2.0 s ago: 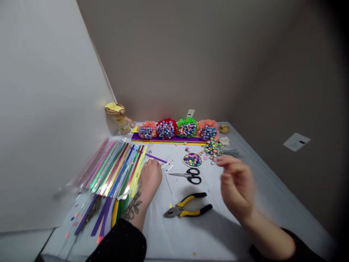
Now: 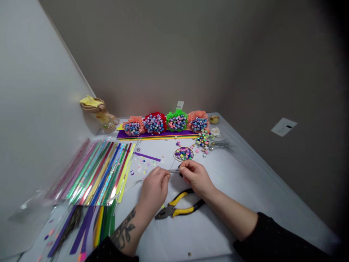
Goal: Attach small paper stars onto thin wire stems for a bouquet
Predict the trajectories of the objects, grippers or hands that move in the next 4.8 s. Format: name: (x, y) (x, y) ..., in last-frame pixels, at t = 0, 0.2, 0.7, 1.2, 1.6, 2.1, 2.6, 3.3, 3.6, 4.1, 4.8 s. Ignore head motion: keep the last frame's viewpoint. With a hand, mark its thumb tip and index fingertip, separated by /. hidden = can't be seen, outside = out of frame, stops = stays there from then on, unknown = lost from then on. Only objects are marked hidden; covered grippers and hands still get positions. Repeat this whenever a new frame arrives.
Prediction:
thin wire stem: (174, 172) (174, 172) (178, 170) (193, 154) (178, 176) (173, 176) (175, 177) stops
left hand: (167, 175)/(170, 180) (168, 175)/(171, 179) (167, 175)/(170, 180) (156, 167)/(160, 164) (176, 179)/(178, 183) (176, 180)/(173, 181) (176, 180)/(174, 181) (176, 179)/(173, 182) stops
right hand: (180, 168)/(181, 171) (179, 169)/(180, 171) (186, 164)/(188, 166) (198, 154)/(200, 157) (180, 173)/(182, 176) (181, 178)/(174, 176) (181, 176)/(175, 177) (182, 174)/(179, 172) (177, 175)/(177, 176) (176, 176)/(178, 178) (179, 178)/(179, 179)

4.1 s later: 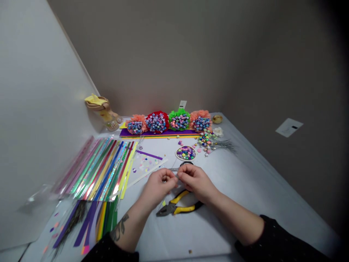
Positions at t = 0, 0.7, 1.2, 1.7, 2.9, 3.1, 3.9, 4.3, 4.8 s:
yellow and black pliers: (178, 205) (178, 205) (178, 205) (178, 205) (178, 205) (178, 205) (193, 155) (176, 161) (174, 164)
thin wire stem: (178, 176) (178, 176) (177, 173) (177, 172) (165, 184) (165, 184) (154, 172) stops
left hand: (177, 180)/(175, 181) (178, 179)/(175, 182) (176, 176)/(174, 180) (175, 174)/(173, 179) (168, 169)/(163, 173) (167, 168)/(163, 173) (149, 158)/(153, 156) (150, 161)/(154, 162) (150, 164)/(155, 164)

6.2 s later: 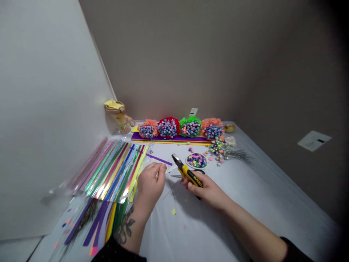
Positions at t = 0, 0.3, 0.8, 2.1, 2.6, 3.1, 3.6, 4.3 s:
yellow and black pliers: (187, 171) (187, 173) (183, 176) (183, 177) (183, 176) (184, 176) (185, 187) (185, 176)
right hand: (185, 186)/(184, 186) (186, 188)/(185, 187) (184, 190)/(179, 187) (183, 191)/(182, 191) (184, 191)/(181, 190) (183, 191)/(183, 191) (193, 195)/(187, 199) (185, 190)/(179, 178)

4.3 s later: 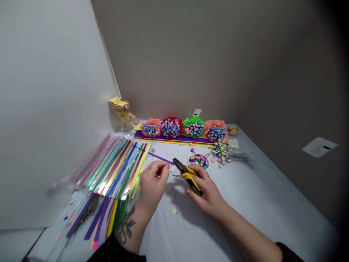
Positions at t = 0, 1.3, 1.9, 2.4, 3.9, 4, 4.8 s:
yellow and black pliers: (187, 175) (187, 176) (187, 177) (187, 179) (180, 212) stops
thin wire stem: (171, 180) (171, 182) (171, 182) (171, 181) (221, 198) (214, 190) (230, 158)
right hand: (186, 189)/(181, 178) (188, 189)/(182, 179) (188, 189)/(180, 181) (187, 194)/(179, 184) (215, 193)/(207, 190) (224, 189)/(216, 184) (235, 155)/(229, 153)

